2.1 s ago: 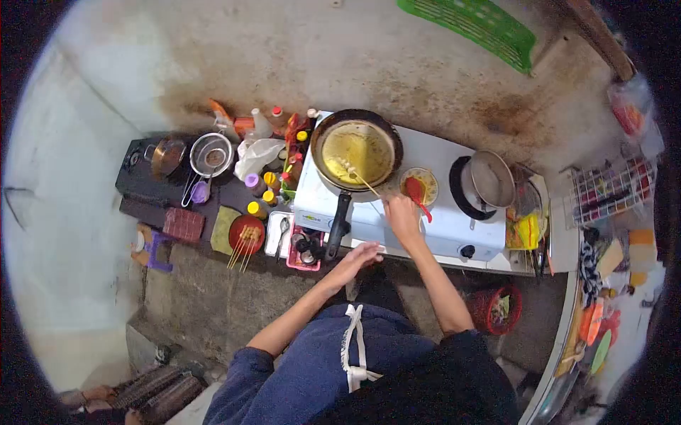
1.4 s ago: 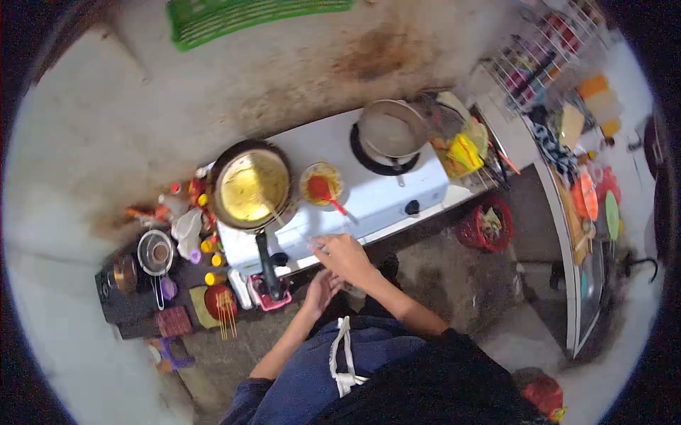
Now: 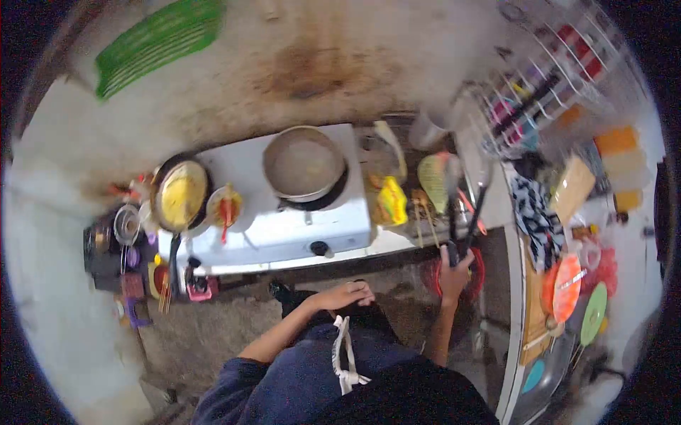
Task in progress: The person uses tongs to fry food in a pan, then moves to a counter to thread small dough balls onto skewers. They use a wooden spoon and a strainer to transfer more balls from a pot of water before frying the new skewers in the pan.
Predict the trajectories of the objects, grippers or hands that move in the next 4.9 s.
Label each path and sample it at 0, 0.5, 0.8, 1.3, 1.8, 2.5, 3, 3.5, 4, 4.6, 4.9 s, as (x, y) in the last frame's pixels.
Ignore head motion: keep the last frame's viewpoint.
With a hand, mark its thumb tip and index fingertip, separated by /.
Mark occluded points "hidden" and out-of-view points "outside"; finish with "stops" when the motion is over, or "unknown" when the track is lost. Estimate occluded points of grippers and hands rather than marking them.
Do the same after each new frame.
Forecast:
wooden skewer with dough balls: (169, 227) (169, 227) (166, 233) (160, 234) stops
black-handled metal tongs: (463, 212) (195, 193) (184, 190) (174, 191) (175, 201) (172, 206) (176, 199) stops
left hand: (365, 293)/(370, 295) (189, 270)/(200, 266) (185, 250)/(193, 245) (181, 249)/(188, 243) (184, 255)/(189, 248) stops
right hand: (443, 253)/(466, 246) (222, 228)/(240, 213) (189, 197)/(221, 194) (178, 192)/(208, 193) (180, 198)/(209, 198) (175, 205)/(206, 205) (178, 202)/(209, 202) stops

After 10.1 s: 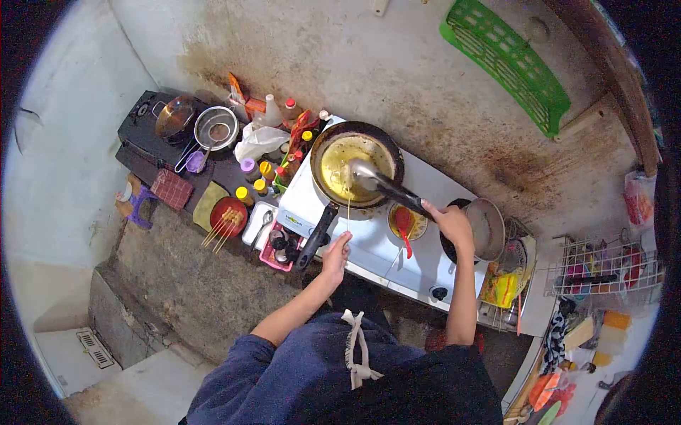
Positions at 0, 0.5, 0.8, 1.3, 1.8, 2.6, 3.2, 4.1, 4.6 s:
wooden skewer with dough balls: (349, 202) (349, 199) (349, 199) (349, 199) (356, 202) (366, 217) (364, 222) (359, 218) (361, 214)
black-handled metal tongs: (392, 190) (396, 191) (399, 192) (399, 189) (431, 209) (533, 325) (517, 310) stops
left hand: (348, 235)/(349, 233) (348, 234)/(349, 232) (349, 235)/(349, 232) (348, 235)/(349, 232) (353, 237)/(354, 231) (359, 251)/(359, 243) (364, 260)/(361, 254) (358, 257)/(357, 251) (359, 254)/(358, 247)
right hand: (424, 205)/(442, 223) (426, 203)/(446, 221) (426, 204)/(446, 223) (427, 209)/(447, 224) (431, 238)/(449, 236) (508, 331)/(513, 338) (493, 318)/(504, 324) (427, 241)/(429, 245) (408, 241)/(415, 237)

